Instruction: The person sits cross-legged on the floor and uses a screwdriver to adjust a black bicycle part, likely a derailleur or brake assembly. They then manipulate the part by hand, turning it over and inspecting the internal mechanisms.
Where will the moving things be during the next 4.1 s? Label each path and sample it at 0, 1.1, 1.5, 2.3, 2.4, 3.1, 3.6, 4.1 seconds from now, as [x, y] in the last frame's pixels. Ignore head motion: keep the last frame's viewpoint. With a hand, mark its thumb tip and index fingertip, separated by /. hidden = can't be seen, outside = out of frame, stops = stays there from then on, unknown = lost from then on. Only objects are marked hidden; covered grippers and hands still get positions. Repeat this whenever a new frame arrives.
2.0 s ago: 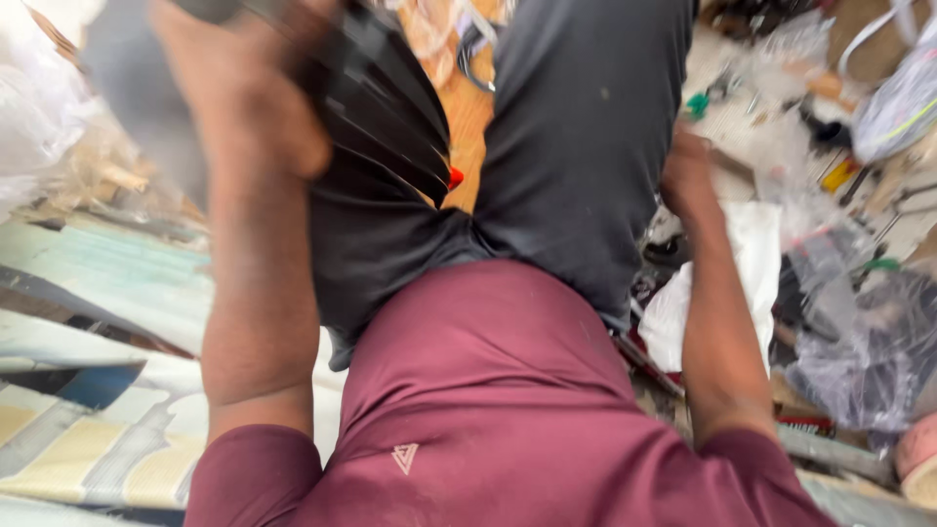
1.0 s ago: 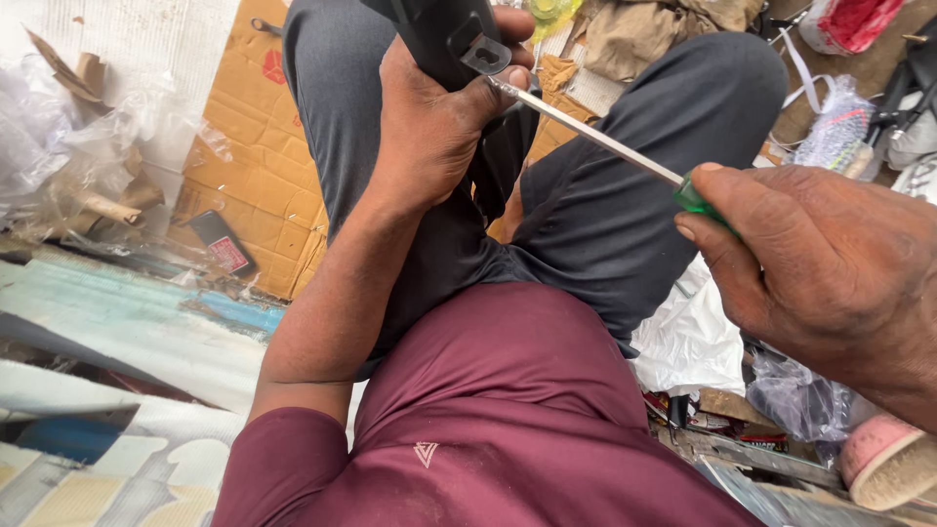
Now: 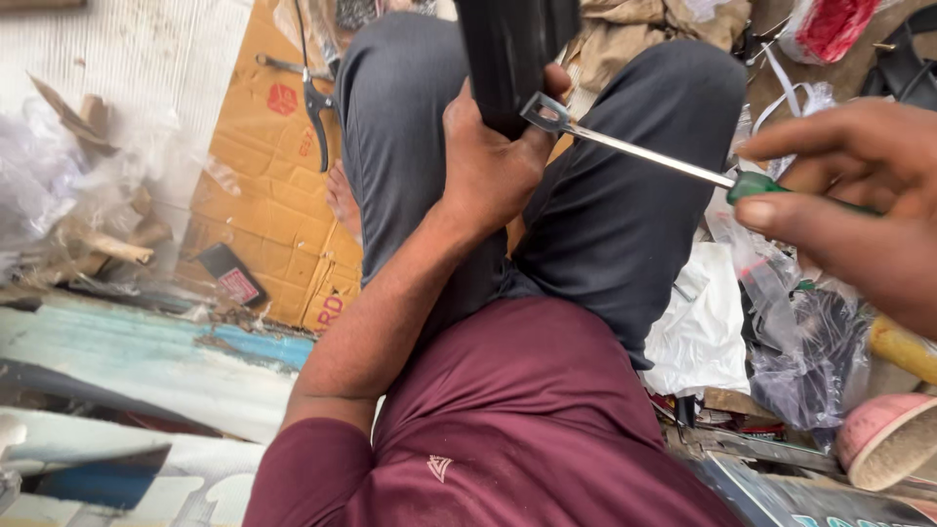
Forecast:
black bicycle mudguard with orange tip: [509, 70] [520, 72] [480, 84] [476, 102] [478, 106] [459, 95] [478, 89] [486, 81]
green-handled screwdriver: [710, 177] [678, 192] [662, 161] [669, 178] [669, 179] [690, 192] [671, 197] [669, 207]
left hand: [558, 100]/[557, 73] [556, 95]/[549, 68] [467, 100]/[506, 59] [456, 102]/[513, 82] [468, 101]/[514, 75] [504, 95]/[521, 79] [522, 97]/[535, 68] [526, 110]/[543, 74]
right hand: [753, 205]/[745, 154] [702, 256]/[702, 198] [694, 211]/[711, 143] [702, 227]/[719, 188] [704, 231]/[717, 187] [723, 239]/[712, 193] [717, 231]/[708, 185] [693, 262]/[689, 205]

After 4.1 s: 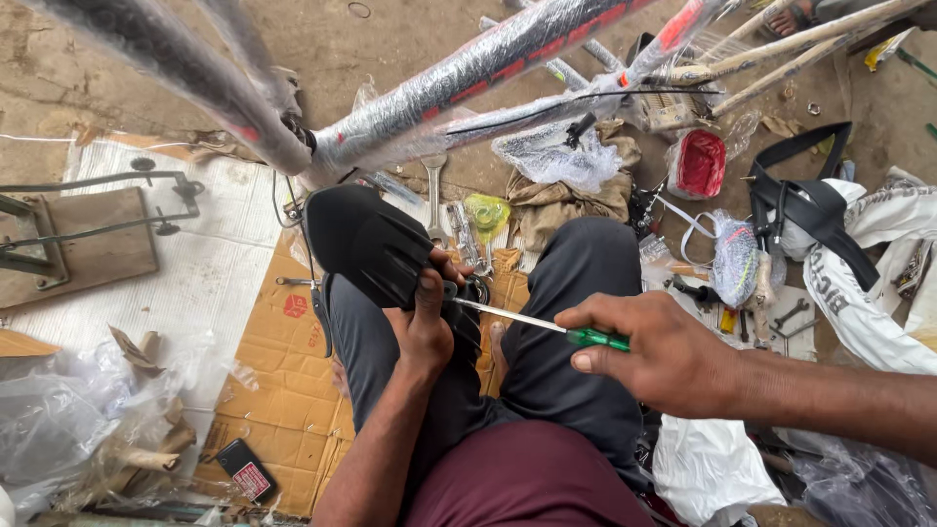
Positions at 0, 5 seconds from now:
black bicycle mudguard with orange tip: [403, 271] [355, 180]
green-handled screwdriver: [545, 324] [393, 338]
right hand: [576, 360]/[559, 319] [380, 262]/[388, 252]

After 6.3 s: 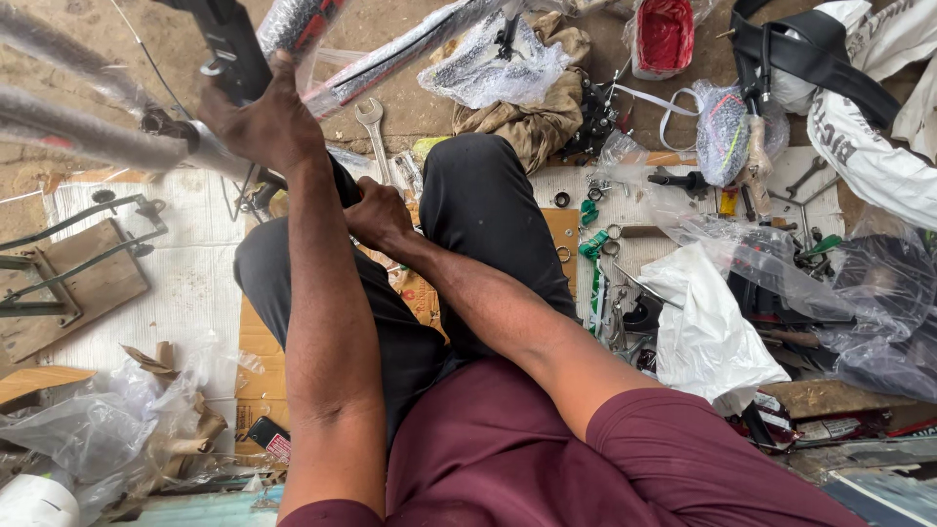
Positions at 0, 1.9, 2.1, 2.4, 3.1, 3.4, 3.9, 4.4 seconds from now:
black bicycle mudguard with orange tip: [271, 102] [283, 151] [292, 144] [306, 148] [302, 136] [298, 143] [321, 147] [226, 97]
right hand: [324, 210]/[363, 211] [345, 219]/[342, 164] [343, 237]/[338, 177] [343, 245]/[344, 205] [341, 238]/[352, 148] [325, 241]/[335, 144] [341, 219]/[359, 150] [330, 208]/[341, 141]

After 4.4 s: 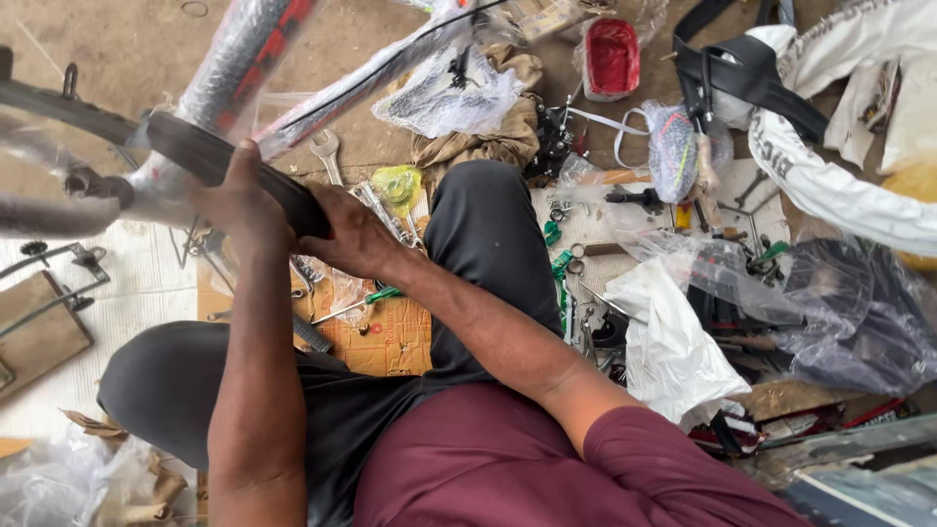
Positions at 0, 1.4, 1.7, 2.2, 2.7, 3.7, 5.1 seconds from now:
black bicycle mudguard with orange tip: [183, 146] [197, 122] [206, 140] [261, 186] [281, 172] [213, 181] [191, 189]
left hand: [246, 146]/[200, 133] [151, 120]/[235, 96] [145, 134]/[228, 102] [184, 162]/[249, 136] [290, 173]/[294, 132] [123, 150]/[153, 134] [241, 171]/[226, 163]
right hand: [295, 248]/[303, 182] [292, 243]/[297, 184] [303, 238]/[301, 199] [330, 223]/[318, 210] [320, 250]/[325, 175] [322, 301]/[299, 221] [327, 269]/[337, 296]

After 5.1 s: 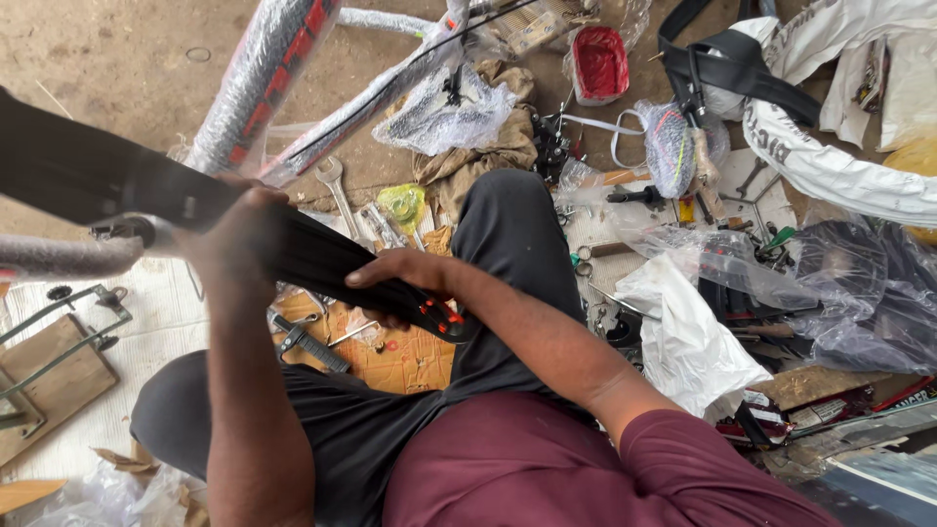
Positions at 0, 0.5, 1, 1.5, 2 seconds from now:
black bicycle mudguard with orange tip: [212, 212] [202, 279] [253, 202] [287, 180] [287, 171]
left hand: [260, 191]/[244, 184] [188, 330]/[276, 247] [334, 194]/[300, 180] [334, 165]/[297, 174] [333, 159]/[297, 171]
right hand: [348, 281]/[358, 307] [389, 296]/[344, 349] [347, 298]/[352, 268] [346, 272]/[364, 249] [346, 258]/[361, 245]

